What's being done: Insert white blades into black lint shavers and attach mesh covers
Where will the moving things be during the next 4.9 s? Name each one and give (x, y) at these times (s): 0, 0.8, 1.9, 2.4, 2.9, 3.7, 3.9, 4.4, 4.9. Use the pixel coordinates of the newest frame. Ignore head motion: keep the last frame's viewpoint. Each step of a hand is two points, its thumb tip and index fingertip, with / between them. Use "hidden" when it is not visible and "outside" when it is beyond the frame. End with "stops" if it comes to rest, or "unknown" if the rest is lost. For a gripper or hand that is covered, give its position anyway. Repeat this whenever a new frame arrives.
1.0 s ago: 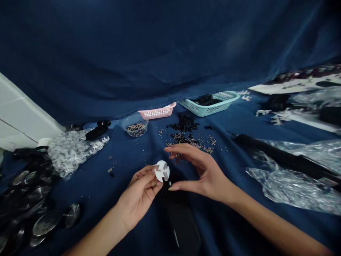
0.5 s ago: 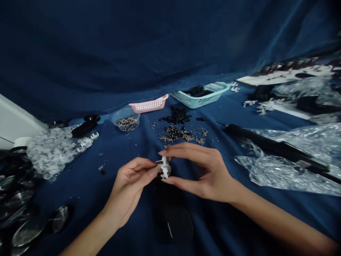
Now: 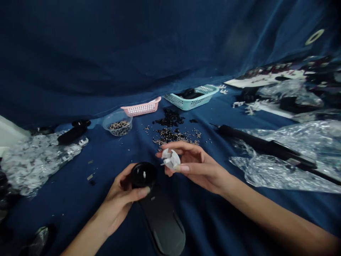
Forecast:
white rotary blade: (171, 159) (163, 167) (152, 184) (153, 190) (153, 189) (154, 185) (149, 184) (145, 179) (146, 180)
black lint shaver body: (159, 212) (138, 204) (140, 206) (140, 212) (142, 216) (146, 218) (140, 220) (137, 211) (138, 211)
left hand: (152, 188)/(146, 169) (127, 167)/(139, 172) (130, 185)/(138, 172) (128, 188)/(138, 173) (129, 185)/(141, 176) (133, 178)/(147, 177) (133, 173)/(143, 176) (133, 170)/(143, 185) (134, 169)/(147, 180)
right hand: (178, 169)/(163, 146) (166, 176)/(154, 157) (153, 199)/(147, 174) (159, 208)/(145, 177) (156, 206)/(149, 178) (153, 201)/(153, 176) (153, 190)/(150, 174) (159, 195)/(146, 193) (166, 187)/(151, 189)

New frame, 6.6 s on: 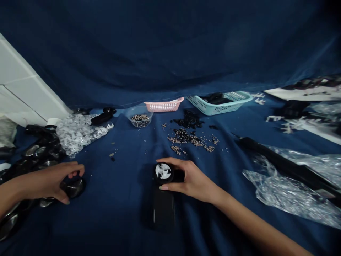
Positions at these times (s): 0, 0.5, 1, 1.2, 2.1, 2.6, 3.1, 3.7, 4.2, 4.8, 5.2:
white rotary blade: (163, 171) (164, 171) hidden hidden (164, 173) (161, 161) (164, 174) hidden hidden hidden hidden
black lint shaver body: (164, 201) (164, 200) (164, 200) (164, 200) (165, 194) (155, 180) (151, 183) (151, 183) (147, 185) (159, 186) (152, 168)
black-rimmed metal mesh cover: (75, 187) (117, 170) (172, 170) (168, 165) (200, 141) (178, 160) (171, 176) (171, 182) (167, 177) (176, 183) (168, 168)
left hand: (65, 175)/(78, 170) (111, 180)/(124, 158) (178, 179)/(178, 160) (178, 171)/(174, 152) (168, 190)/(173, 163) (158, 158)/(162, 155) (156, 157)/(163, 160) (160, 163)/(161, 165) (158, 158)/(160, 169) (174, 191)/(174, 171) (165, 165)/(162, 153)
right hand: (160, 189)/(156, 163) (167, 191)/(164, 148) (169, 193)/(171, 151) (168, 183)/(172, 149) (208, 143)/(201, 128) (176, 170)/(173, 143) (169, 189)/(163, 157) (168, 197)/(162, 158) (165, 194)/(161, 160) (167, 153)/(149, 182) (165, 158)/(154, 155)

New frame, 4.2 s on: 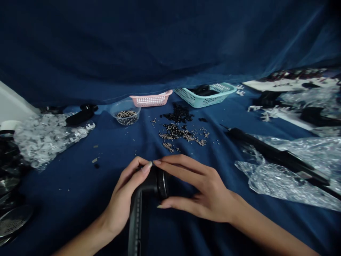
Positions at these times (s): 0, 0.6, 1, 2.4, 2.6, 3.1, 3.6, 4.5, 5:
black lint shaver body: (140, 208) (156, 210) (144, 185) (141, 208) (140, 209) (137, 211) (143, 206) (153, 196) (151, 200)
black-rimmed metal mesh cover: (163, 184) (176, 193) (165, 175) (163, 178) (162, 177) (160, 182) (160, 176) (164, 177) (163, 175)
left hand: (151, 164)/(154, 177) (174, 204)/(173, 181) (161, 173)/(155, 158) (156, 162)/(162, 175) (154, 161)/(161, 172) (153, 159)/(167, 180) unknown
right hand: (163, 210)/(155, 168) (162, 157)/(142, 197) (160, 167)/(145, 161) (168, 197)/(155, 169) (163, 195)/(154, 167) (169, 196)/(148, 168) (164, 200)/(156, 160) (175, 183)/(167, 174) (174, 183)/(167, 181)

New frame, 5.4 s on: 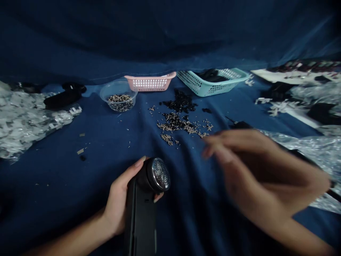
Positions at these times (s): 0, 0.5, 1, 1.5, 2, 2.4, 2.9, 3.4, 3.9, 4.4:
black lint shaver body: (141, 212) (140, 212) (144, 211) (146, 212) (146, 212) (145, 210) (143, 209) (143, 215) (144, 226) (157, 228)
black-rimmed metal mesh cover: (159, 175) (157, 173) (162, 176) (164, 178) (164, 177) (162, 176) (159, 175) (166, 187) (176, 196) hidden
left hand: (145, 160)/(151, 162) (150, 157)/(155, 167) (152, 159)/(159, 166) (152, 162)/(161, 169) (152, 162)/(160, 168) (152, 160)/(159, 167) (148, 159)/(152, 163) (153, 166)/(154, 163) (157, 178)/(162, 171) (163, 173)/(168, 166)

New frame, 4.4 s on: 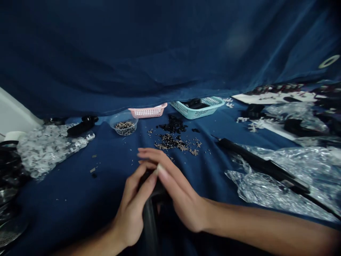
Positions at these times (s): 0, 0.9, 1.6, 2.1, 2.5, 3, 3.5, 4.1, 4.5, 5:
black lint shaver body: (151, 217) (168, 230) (155, 226) (153, 220) (150, 211) (145, 224) (147, 225) (158, 231) (156, 230) (145, 227)
black-rimmed metal mesh cover: hidden hidden (182, 192) (176, 188) (167, 179) (171, 197) (170, 193) (176, 196) (175, 191) (171, 198)
left hand: (154, 178)/(159, 175) (167, 161)/(176, 168) (170, 164)/(180, 184) (164, 161)/(172, 189) (159, 161)/(162, 172) (159, 173)/(171, 193) (159, 176)/(167, 196) (158, 180)/(169, 208) (159, 173)/(169, 197) (159, 177)/(170, 200)
right hand: (157, 173)/(138, 159) (174, 183)/(140, 155) (185, 219)/(170, 165) (172, 210)/(163, 171) (167, 203)/(161, 172) (180, 205)/(156, 185) (171, 215)/(168, 182) (170, 205)/(171, 186) (170, 213)/(175, 188) (175, 217)/(160, 184)

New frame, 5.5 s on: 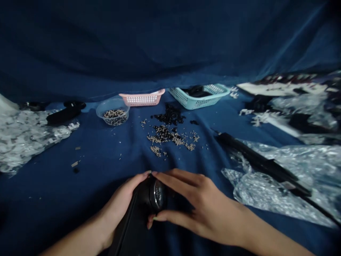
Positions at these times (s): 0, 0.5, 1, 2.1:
black lint shaver body: (133, 219) (138, 220) (137, 220) (136, 227)
right hand: (162, 221)/(152, 177) (158, 220)/(151, 175) (159, 219)/(154, 170) (168, 210)/(151, 184)

